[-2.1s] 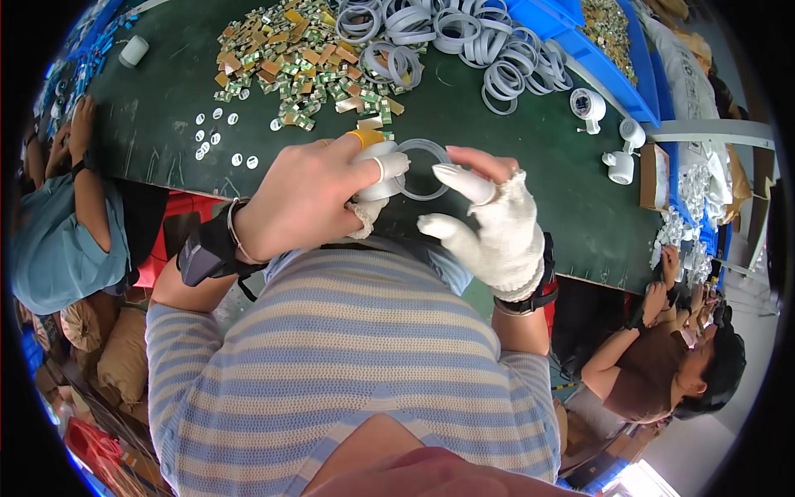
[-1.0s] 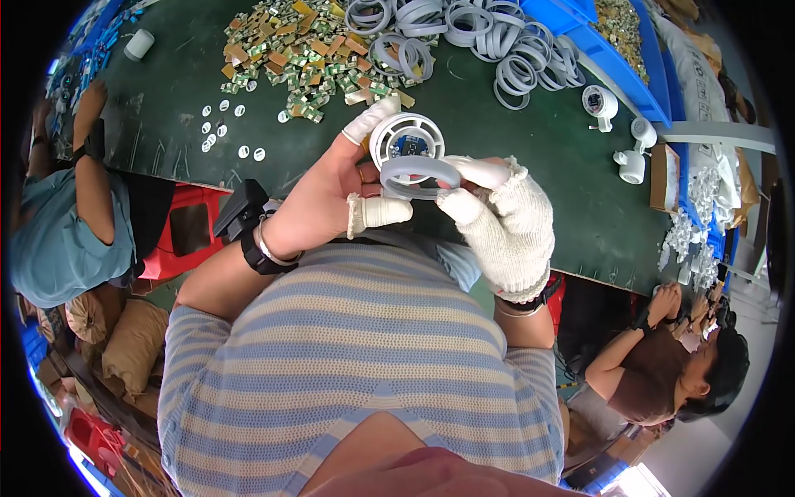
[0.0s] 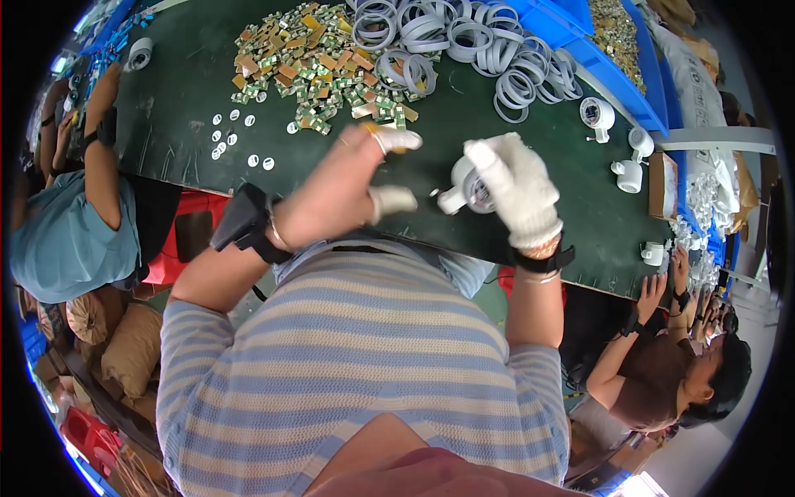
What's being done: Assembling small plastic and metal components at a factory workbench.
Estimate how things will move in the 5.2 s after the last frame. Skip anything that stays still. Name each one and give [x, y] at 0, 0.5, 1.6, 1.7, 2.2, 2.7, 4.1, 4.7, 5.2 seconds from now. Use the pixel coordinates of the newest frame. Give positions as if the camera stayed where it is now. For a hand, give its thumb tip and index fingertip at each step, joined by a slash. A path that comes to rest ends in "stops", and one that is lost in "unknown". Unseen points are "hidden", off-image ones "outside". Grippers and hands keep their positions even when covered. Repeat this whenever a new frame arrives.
white plastic housing: [473, 183] [482, 165] [435, 220] [435, 220] [446, 204] [428, 193] [197, 17] stops
gray plastic ring: [481, 190] [490, 158] hidden hidden hidden hidden hidden hidden hidden
small green circuit board: hidden [370, 121] [415, 204] [415, 205] [412, 206] [410, 209] hidden hidden hidden
white plastic housing: [598, 114] [598, 114] [598, 114] [598, 114] [598, 114] [598, 114] [394, 151] [392, 178] [400, 202]
gray plastic ring: hidden hidden hidden hidden hidden hidden hidden [503, 143] [450, 221]
left hand: [406, 202]/[414, 146] [378, 131]/[383, 121] [401, 210]/[408, 194] [402, 210]/[410, 194] [403, 209]/[411, 196] [396, 217]/[404, 201] [382, 145]/[396, 111] [402, 219]/[414, 144] [384, 222]/[432, 196]
right hand: [464, 149]/[474, 160] [456, 195]/[462, 180] [429, 210]/[434, 206] [428, 211]/[434, 207] [429, 213]/[436, 204] [423, 216]/[427, 204] [485, 123]/[498, 104] [556, 156]/[511, 118] [476, 171]/[428, 153]

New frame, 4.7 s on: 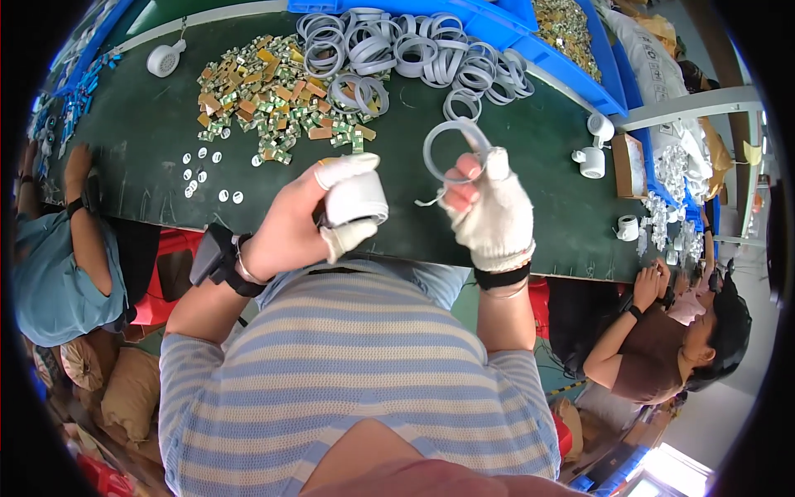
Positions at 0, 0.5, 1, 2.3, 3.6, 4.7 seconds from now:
white plastic housing: [355, 199] [367, 220] [349, 195] [385, 210] [425, 217] [399, 237]
gray plastic ring: [456, 152] [413, 232] [396, 179] [396, 226] hidden hidden
small green circuit board: hidden hidden hidden hidden [340, 158] [375, 210]
left hand: [368, 236]/[371, 164] [353, 241]/[392, 211] [331, 229]/[365, 185] [392, 258]/[398, 181] [354, 172]/[361, 159] [368, 215]/[372, 200]
right hand: [507, 156]/[462, 127] [431, 182]/[386, 170] [398, 225]/[397, 204] [391, 221]/[404, 169] [426, 207]/[427, 190] [394, 213]/[398, 204]

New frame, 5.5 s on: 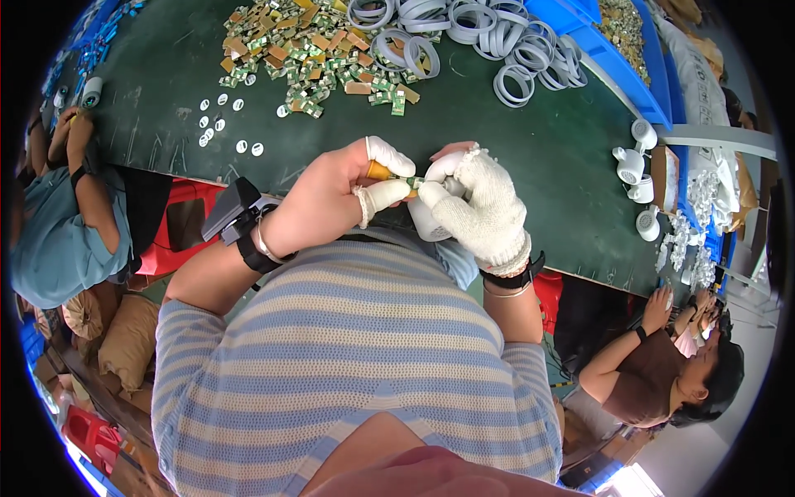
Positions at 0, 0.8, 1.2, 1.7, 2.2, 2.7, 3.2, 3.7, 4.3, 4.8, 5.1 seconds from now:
white plastic housing: [431, 215] [353, 157] [228, 93] [131, 54] [131, 54] [131, 54] hidden hidden hidden hidden hidden
small green circuit board: [411, 185] [281, 135] hidden hidden hidden hidden hidden hidden hidden hidden hidden
white plastic housing: [630, 165] [630, 165] [625, 158] [390, 136] [349, 162] [387, 197] [380, 161] [394, 159] [396, 130] [406, 134] [405, 133]
gray plastic ring: hidden hidden [418, 58] [419, 55] [443, 139] [435, 210] [430, 159] [451, 143] [426, 174] [413, 169] [413, 165]
left hand: [402, 186]/[409, 171] [253, 146]/[255, 121] [197, 60]/[180, 28] [346, 120]/[390, 126] [346, 201]/[360, 116] [350, 219]/[406, 199] [342, 196]/[405, 153] [375, 199]/[420, 138] [356, 142]/[389, 95] [402, 218]/[383, 89] [405, 214]/[379, 83]
right hand: [429, 196]/[436, 185] [483, 159]/[499, 123] [616, 144]/[611, 141] [428, 106]/[443, 59] [463, 168]/[456, 162] [470, 190]/[459, 196] [433, 205]/[431, 186] [441, 192]/[445, 167] [444, 196]/[460, 164] [430, 202]/[447, 172] [429, 195]/[445, 165]

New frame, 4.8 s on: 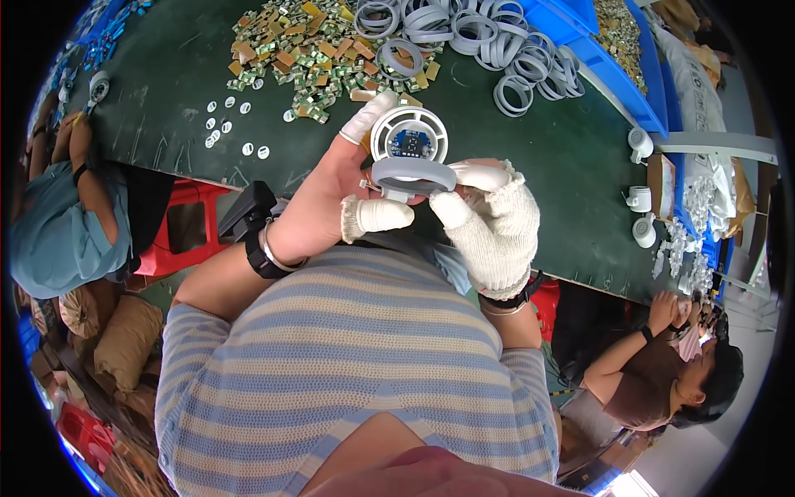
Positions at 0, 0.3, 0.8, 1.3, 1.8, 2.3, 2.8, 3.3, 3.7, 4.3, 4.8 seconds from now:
white plastic housing: [409, 140] [403, 136] [409, 161] [392, 135] [394, 142] [388, 148] [392, 191] [478, 163] [458, 169] [434, 206] [435, 183]
gray plastic ring: [414, 175] [414, 172] [428, 189] [413, 182] [414, 184] [416, 182] [401, 215] [469, 155] [457, 155] [441, 165] [427, 174]
small green circuit board: hidden hidden hidden hidden hidden hidden hidden hidden [389, 141] [411, 189] [410, 192]
left hand: [405, 221]/[387, 97] [407, 218]/[384, 91] [414, 221]/[419, 129] [400, 204]/[389, 104] [399, 222]/[386, 110] [403, 219]/[392, 117] [411, 249]/[439, 178] [302, 121]/[314, 112] [375, 130]/[381, 116] [392, 199]/[403, 177] [394, 199]/[400, 181]
right hand: [432, 205]/[448, 177] [431, 199]/[446, 170] [410, 203]/[454, 131] [427, 209]/[431, 165] [430, 204]/[431, 164] [431, 199]/[436, 158] [393, 208]/[422, 161] [476, 154]/[485, 144] [465, 182]/[466, 176] [430, 201]/[431, 194] [424, 205]/[427, 200]

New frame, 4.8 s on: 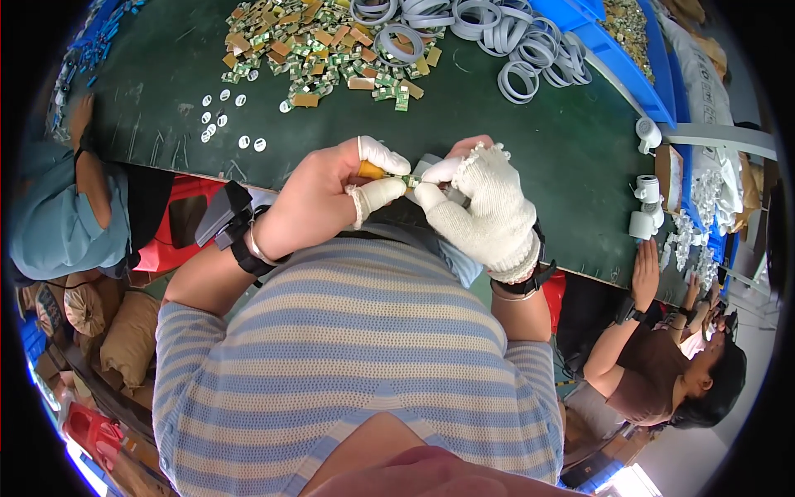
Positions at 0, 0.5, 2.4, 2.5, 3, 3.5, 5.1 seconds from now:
white plastic housing: [435, 176] [422, 184] [153, 47] [126, 26] stops
white housing with blue battery: [641, 225] [641, 225] [641, 225] [641, 225] [604, 134] [491, 134] [272, 68]
pair of white plastic housings: [648, 201] [648, 201] [648, 201] [651, 193] [592, 88] stops
left hand: [395, 190]/[401, 171] [396, 196]/[401, 178] [161, 84]/[151, 52] [234, 103]/[231, 61] [335, 156]/[347, 114] [414, 193]/[439, 115] [215, 71]/[281, 44]
right hand: [427, 196]/[429, 191] [425, 197]/[428, 189] [621, 159]/[636, 157] [663, 201]/[672, 210] [569, 132]/[598, 118] [478, 137]/[517, 105] [443, 109]/[455, 102]

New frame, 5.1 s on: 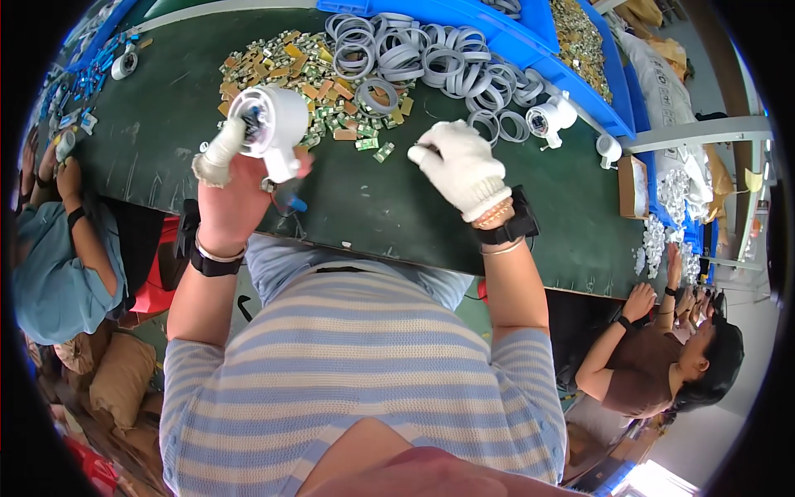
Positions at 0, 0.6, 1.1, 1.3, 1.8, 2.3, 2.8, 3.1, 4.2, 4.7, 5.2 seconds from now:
white housing with blue battery: [270, 122] [331, 141] [393, 209] [395, 229] [380, 207] [378, 195] [385, 169] [391, 176] [406, 221] [470, 166] [477, 169]
gray plastic ring: hidden [466, 108] [452, 201] [440, 235] [419, 201] [413, 177] [405, 198] [399, 204] [404, 235] [449, 195] [483, 164]
left hand: [226, 124]/[279, 101] [320, 146]/[335, 108] [379, 238]/[423, 189] [371, 252]/[416, 219] [353, 240]/[396, 200] [358, 230]/[394, 186] [377, 208]/[380, 142] [390, 237]/[377, 138] [417, 265]/[435, 196] [348, 161]/[353, 142] [344, 149]/[351, 126]
right hand: [417, 153]/[428, 147] [465, 127]/[466, 117] [498, 174]/[465, 143] [447, 184]/[410, 180] [426, 235]/[426, 217] [428, 226]/[432, 201] [433, 217]/[423, 198] [422, 224]/[421, 198] [401, 209]/[416, 186] [453, 173]/[461, 160] [480, 173]/[497, 154]

